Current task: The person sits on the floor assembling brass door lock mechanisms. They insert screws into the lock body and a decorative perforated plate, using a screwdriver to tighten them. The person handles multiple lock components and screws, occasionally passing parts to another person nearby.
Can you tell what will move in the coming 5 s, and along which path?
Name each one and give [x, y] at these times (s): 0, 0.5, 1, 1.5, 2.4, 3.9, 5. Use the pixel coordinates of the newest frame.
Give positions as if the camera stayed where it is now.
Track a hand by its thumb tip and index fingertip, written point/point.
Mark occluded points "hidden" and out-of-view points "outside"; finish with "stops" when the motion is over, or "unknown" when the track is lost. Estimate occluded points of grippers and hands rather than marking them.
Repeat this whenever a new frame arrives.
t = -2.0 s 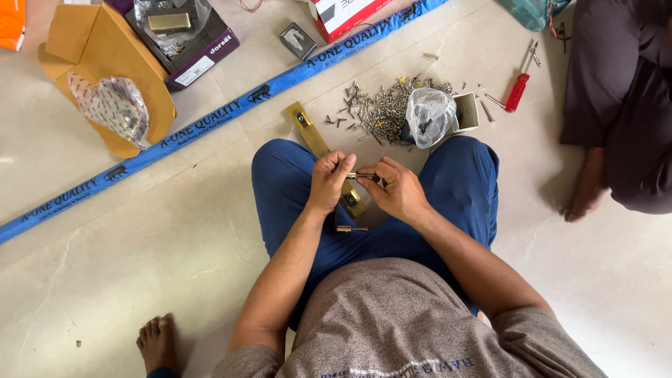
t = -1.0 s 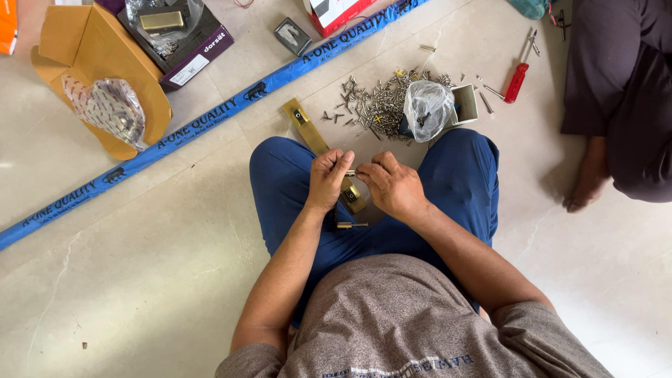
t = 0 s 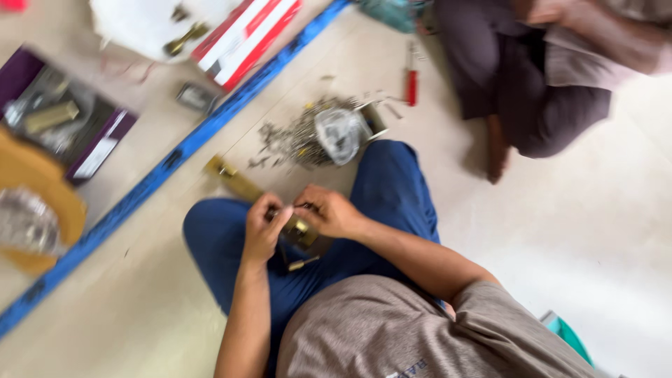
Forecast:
perforated brass door handle: [284, 250] [285, 248] [289, 249] [282, 250] [283, 248] [275, 279] [263, 250]
long silver screw: [298, 208] [297, 209] [298, 210] [297, 208] [296, 202] [282, 234] [262, 207]
left hand: [288, 208]/[281, 214] [289, 215]/[282, 215] [290, 216]/[283, 215] [287, 214]/[282, 215] [279, 211]/[277, 206] [251, 265]/[258, 252] [215, 207]/[240, 218]
right hand: [295, 214]/[296, 207] [296, 214]/[297, 211] [298, 214]/[298, 210] [295, 215]/[296, 205] [305, 212]/[304, 196] [306, 252]/[295, 249] [282, 233]/[269, 204]

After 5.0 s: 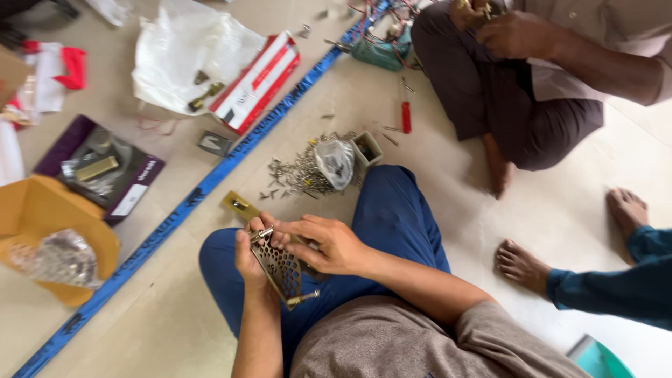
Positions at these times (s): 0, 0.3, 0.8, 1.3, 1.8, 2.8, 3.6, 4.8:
perforated brass door handle: [279, 269] [286, 263] [298, 264] [301, 267] [302, 265] [300, 260] [310, 261] [317, 255]
long silver screw: [275, 228] [278, 222] [296, 221] [297, 228] [296, 227] [295, 224] [303, 220] [312, 217]
left hand: [236, 232]/[258, 241] [262, 225]/[269, 224] [283, 225]/[283, 229] [289, 228]/[285, 235] [282, 221]/[288, 224] [263, 228]/[282, 234] [296, 223]/[296, 228] [316, 219]/[310, 229]
right hand: [294, 249]/[281, 223] [292, 234]/[288, 222] [299, 225]/[297, 211] [301, 223]/[306, 221] [303, 221]/[309, 219] [303, 234]/[297, 217] [398, 130]/[396, 133] [359, 129]/[350, 145]

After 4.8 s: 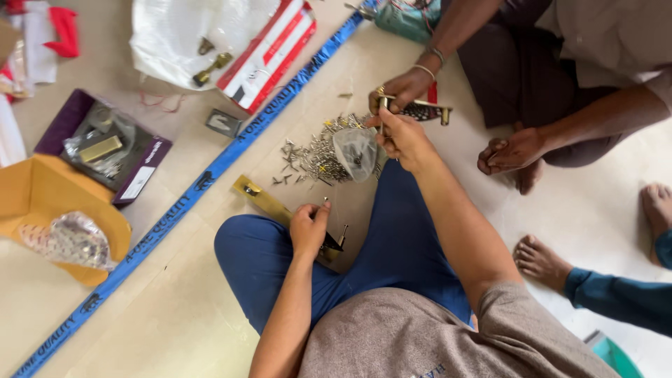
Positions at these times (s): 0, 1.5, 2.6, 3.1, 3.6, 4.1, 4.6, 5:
long silver screw: [382, 122] [419, 142] [412, 137] [409, 138] [411, 143] [415, 138] [419, 143] [405, 143]
right hand: [379, 109]/[368, 126] [424, 129]/[410, 134] [417, 129]/[410, 129] [413, 129]/[409, 130] [412, 126]/[409, 129] [420, 128]/[411, 130] [427, 129]/[413, 129] [411, 134]/[404, 135]

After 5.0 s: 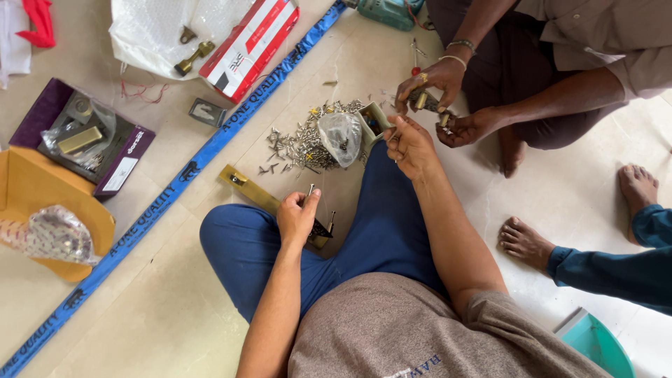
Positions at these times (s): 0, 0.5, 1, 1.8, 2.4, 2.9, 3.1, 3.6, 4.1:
perforated brass door handle: [319, 228] [317, 216] [325, 210] [323, 240] stops
long silver screw: [393, 129] [337, 165] [325, 171] [331, 182] [341, 198] [339, 203] [341, 204] [362, 204] [413, 250]
left hand: [317, 192]/[309, 205] [310, 186]/[310, 197] [307, 193]/[302, 194] [329, 190]/[321, 181] [333, 208]/[326, 205] [331, 213]/[323, 206] [334, 212]/[327, 207] [345, 215]/[340, 207] [384, 251]/[374, 253]
right hand: [399, 120]/[392, 121] [337, 155]/[323, 155] [334, 172]/[328, 161] [343, 178]/[335, 151] [358, 196]/[358, 187] [356, 206]/[356, 196] [356, 206]/[355, 197] [426, 187]/[440, 162] [490, 229]/[526, 236]

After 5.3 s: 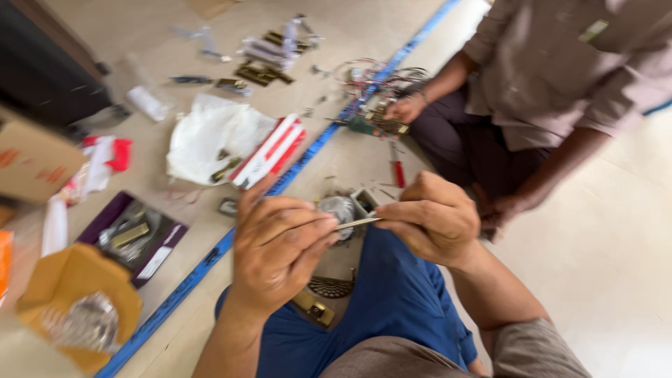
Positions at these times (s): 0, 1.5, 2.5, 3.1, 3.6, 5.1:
long silver screw: [357, 223] [247, 255] [298, 266] [296, 255] [299, 233] [316, 265]
left hand: [336, 235]/[331, 226] [228, 267]/[217, 257] [291, 270]/[284, 262] [277, 263]/[270, 253] [293, 238]/[291, 235] [298, 271]/[301, 276]
right hand: [373, 225]/[382, 206] [406, 233]/[406, 184] [319, 336]/[313, 272] [315, 274]/[306, 243] [314, 232]/[317, 235] [325, 263]/[327, 272]

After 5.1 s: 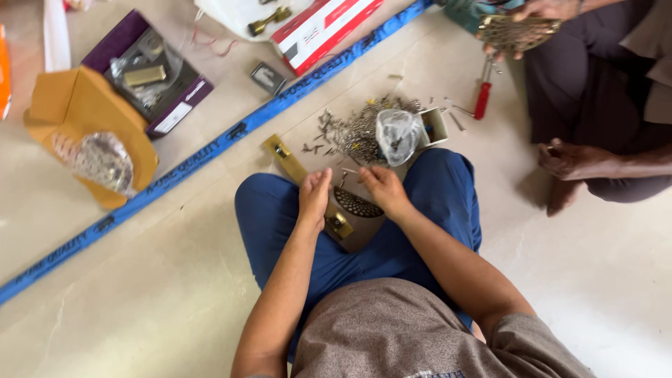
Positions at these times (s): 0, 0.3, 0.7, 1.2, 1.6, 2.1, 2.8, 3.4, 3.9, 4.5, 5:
perforated brass door handle: [358, 205] [358, 205] [349, 200] [344, 196] [346, 198] [346, 197] [344, 197] [342, 206] [347, 201] [333, 181] [333, 183]
long silver screw: [351, 171] [336, 174] [314, 140] [323, 145] [312, 140] [316, 141] [315, 143] [317, 144] [305, 139] [332, 168] [326, 170]
left hand: [330, 171]/[328, 175] [339, 166]/[348, 168] [314, 131]/[318, 131] [324, 140]/[321, 137] [315, 129]/[314, 131] [318, 135]/[313, 129] [316, 136]/[313, 130] [315, 140]/[311, 128] [309, 131]/[305, 127] [333, 158]/[329, 164] [333, 150]/[332, 160]
right hand: [361, 173]/[359, 181] [347, 184]/[342, 179] [345, 189]/[346, 187] [338, 191]/[339, 192] [335, 190]/[339, 189] [333, 193]/[339, 192] [328, 193]/[335, 192] [335, 194]/[337, 195] [351, 200]/[356, 191] [338, 183]/[345, 178] [336, 184]/[343, 179]

